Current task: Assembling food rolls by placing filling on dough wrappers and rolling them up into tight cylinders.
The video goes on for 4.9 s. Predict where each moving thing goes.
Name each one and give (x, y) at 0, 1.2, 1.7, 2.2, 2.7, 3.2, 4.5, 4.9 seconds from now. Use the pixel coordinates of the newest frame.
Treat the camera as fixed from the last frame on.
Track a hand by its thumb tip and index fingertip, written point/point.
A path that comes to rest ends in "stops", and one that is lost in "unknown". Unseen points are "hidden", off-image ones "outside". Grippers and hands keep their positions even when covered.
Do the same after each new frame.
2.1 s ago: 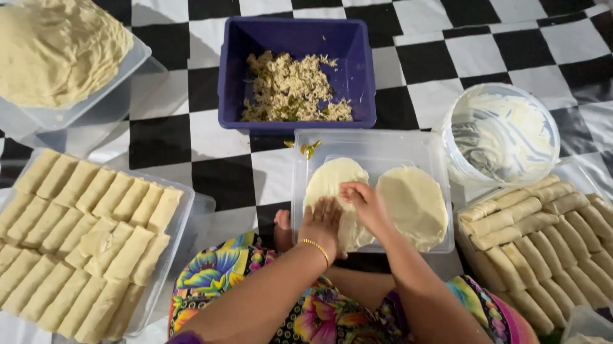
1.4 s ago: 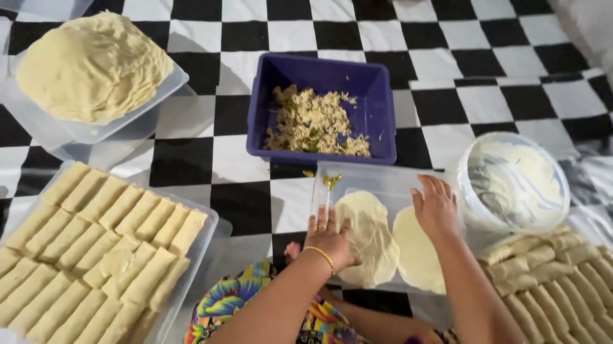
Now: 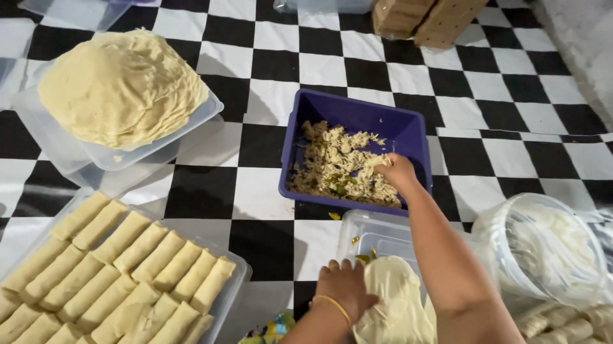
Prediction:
portion of shredded filling: (380, 162) (382, 318) (382, 318) (382, 318) (376, 313) (370, 308) (384, 322) (377, 323)
portion of shredded filling: (380, 162) (472, 330) outside (461, 343) outside outside outside (456, 338)
left hand: (375, 300)/(351, 269) (352, 274)/(339, 260) (373, 286)/(366, 272) (441, 341)/(433, 327) (404, 296)/(405, 284) (357, 304)/(352, 291) (380, 305)/(376, 301) (445, 341)/(436, 331)
right hand: (378, 170)/(389, 159) (466, 340)/(462, 313) outside/(467, 326) (473, 338)/(471, 320) (458, 206)/(454, 198) (382, 314)/(378, 292) (468, 338)/(463, 324) outside/(457, 337)

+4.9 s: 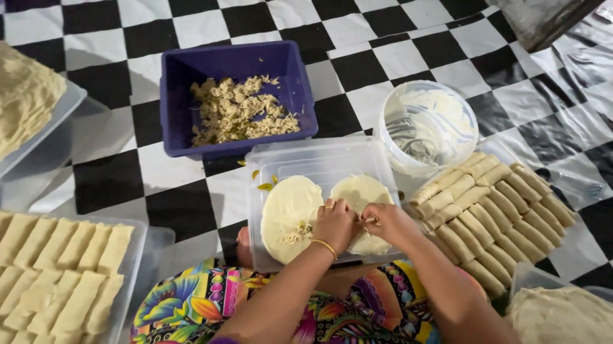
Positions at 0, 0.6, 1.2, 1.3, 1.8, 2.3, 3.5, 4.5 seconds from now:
left hand: (360, 227)/(353, 222) (356, 227)/(353, 221) (357, 223)/(353, 225) (349, 218)/(346, 220) (272, 235)/(268, 230) (281, 220)/(287, 223) (301, 234)/(294, 221) (291, 226)/(287, 219)
right hand: (368, 227)/(369, 220) (381, 215)/(376, 212) (373, 230)/(366, 220) (376, 221)/(368, 214) (317, 228)/(307, 215) (307, 229)/(304, 226) (391, 215)/(387, 212) (394, 228)/(389, 221)

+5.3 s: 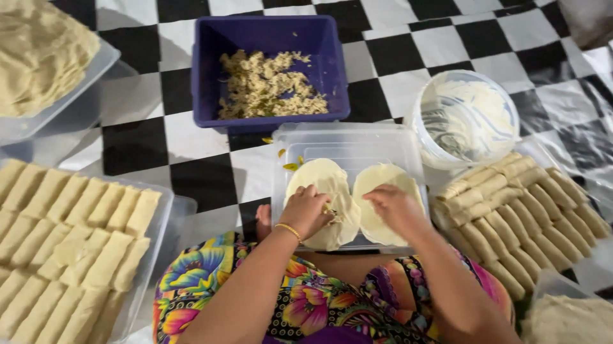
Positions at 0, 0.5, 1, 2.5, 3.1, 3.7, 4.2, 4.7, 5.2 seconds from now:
translucent round tub of white sauce: (465, 119) (465, 119) (465, 119) (466, 123) (482, 89) (354, 114) (344, 161) outside outside
metal spoon: hidden hidden (451, 146) (492, 143) (536, 94) (411, 102) (365, 136) (200, 226) (198, 273)
left hand: (334, 217)/(327, 205) (330, 210)/(324, 201) (323, 199)/(322, 192) (325, 197)/(323, 193) (329, 187)/(323, 170) (312, 169)/(302, 161) (273, 168)/(270, 160) (140, 309)/(115, 306) (127, 336)/(100, 315)
right hand: (376, 206)/(368, 199) (407, 210)/(405, 204) (461, 158)/(470, 157) (505, 155)/(508, 164) (537, 117)/(551, 120) (432, 122)/(448, 110) (388, 147)/(389, 146) (231, 234)/(216, 224) (221, 281)/(200, 275)

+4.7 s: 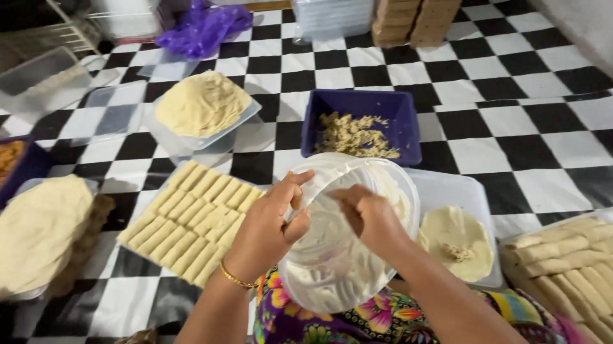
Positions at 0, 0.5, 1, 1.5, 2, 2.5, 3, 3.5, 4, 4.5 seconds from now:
translucent round tub of white sauce: (347, 232) (328, 247) (329, 248) (330, 244) (335, 243) (337, 244) stops
metal spoon: (324, 199) (314, 234) (305, 264) (329, 240) (317, 268) (341, 241) (329, 257) (337, 252) (334, 250) (333, 257)
left hand: (308, 213)/(298, 210) (313, 211)/(303, 200) (332, 198)/(317, 198) (338, 191)/(321, 192) (341, 187)/(325, 189) (344, 186)/(327, 189) (351, 184)/(333, 187) stops
right hand: (341, 206)/(332, 200) (325, 246)/(311, 241) (324, 247)/(312, 244) (342, 219)/(331, 208) (332, 241)/(322, 238) (361, 214)/(357, 212) (345, 227)/(342, 226) (356, 222)/(357, 221) (351, 223)/(351, 219) (364, 245)/(362, 237)

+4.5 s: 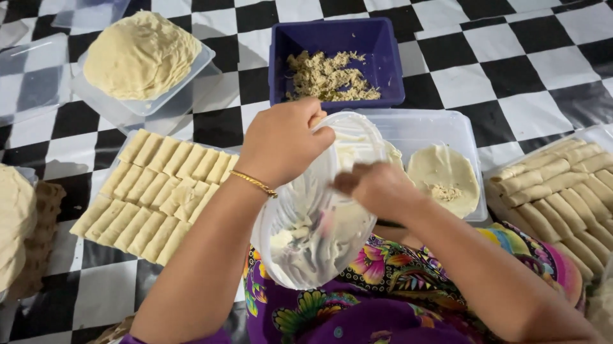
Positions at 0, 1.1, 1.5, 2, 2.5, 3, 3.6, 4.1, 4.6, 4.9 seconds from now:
translucent round tub of white sauce: (321, 201) (319, 200) (322, 201) (313, 197) (310, 200) (294, 188) (296, 190) (298, 197) (315, 195) (327, 191)
metal spoon: (316, 215) (320, 202) (315, 221) (310, 216) (314, 223) (423, 181) (404, 175) (298, 229) (369, 214) (476, 178)
left hand: (327, 135)/(302, 137) (325, 133)/(299, 137) (333, 135)/(309, 140) (340, 147)/(323, 148) (327, 139)/(306, 143) (252, 146)/(238, 158) (280, 139)/(269, 137) (318, 149)/(297, 147) (308, 141)/(305, 127) (308, 138)/(294, 144)
right hand: (348, 197)/(345, 189) (352, 164)/(344, 163) (341, 189)/(343, 191) (339, 203)/(344, 210) (342, 220)/(335, 217) (440, 195)/(431, 182) (434, 192)/(422, 175) (320, 229)/(311, 228) (400, 220)/(386, 212) (507, 201)/(498, 189)

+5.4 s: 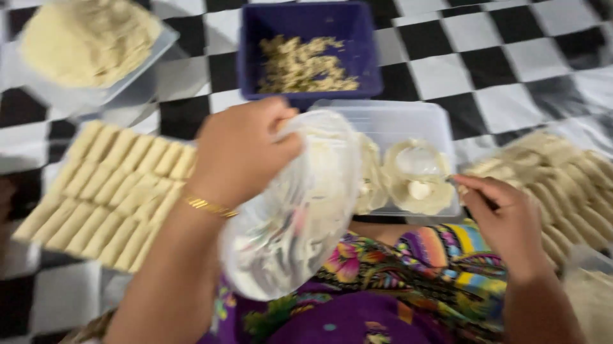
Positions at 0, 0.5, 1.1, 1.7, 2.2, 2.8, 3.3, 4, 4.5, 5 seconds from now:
translucent round tub of white sauce: (290, 204) (268, 208) (248, 189) (159, 126) (465, 69) (512, 73) (497, 78) stops
metal spoon: (436, 173) (303, 214) (348, 217) (364, 178) outside (547, 95) (498, 119) (488, 98) stops
round dough wrapper: (370, 176) (370, 176) (370, 176) (370, 176) (370, 176) (370, 176) (370, 176) (368, 154) (355, 143) (357, 142)
left hand: (295, 138)/(287, 124) (314, 148)/(297, 140) (226, 128)/(229, 109) (38, 145)/(36, 145) (380, 62)/(379, 60) (459, 72)/(451, 68) (428, 97)/(418, 92) (348, 205)/(344, 194) (344, 171)/(343, 172) (327, 173)/(328, 179)
right hand: (467, 199)/(458, 181) (326, 215)/(322, 214) (382, 225)/(368, 217) (391, 192)/(385, 183) (604, 118)/(609, 103) (539, 124)/(541, 112) (499, 125)/(497, 122) (400, 176)/(397, 171) (378, 174)/(377, 171) (359, 188)/(355, 182)

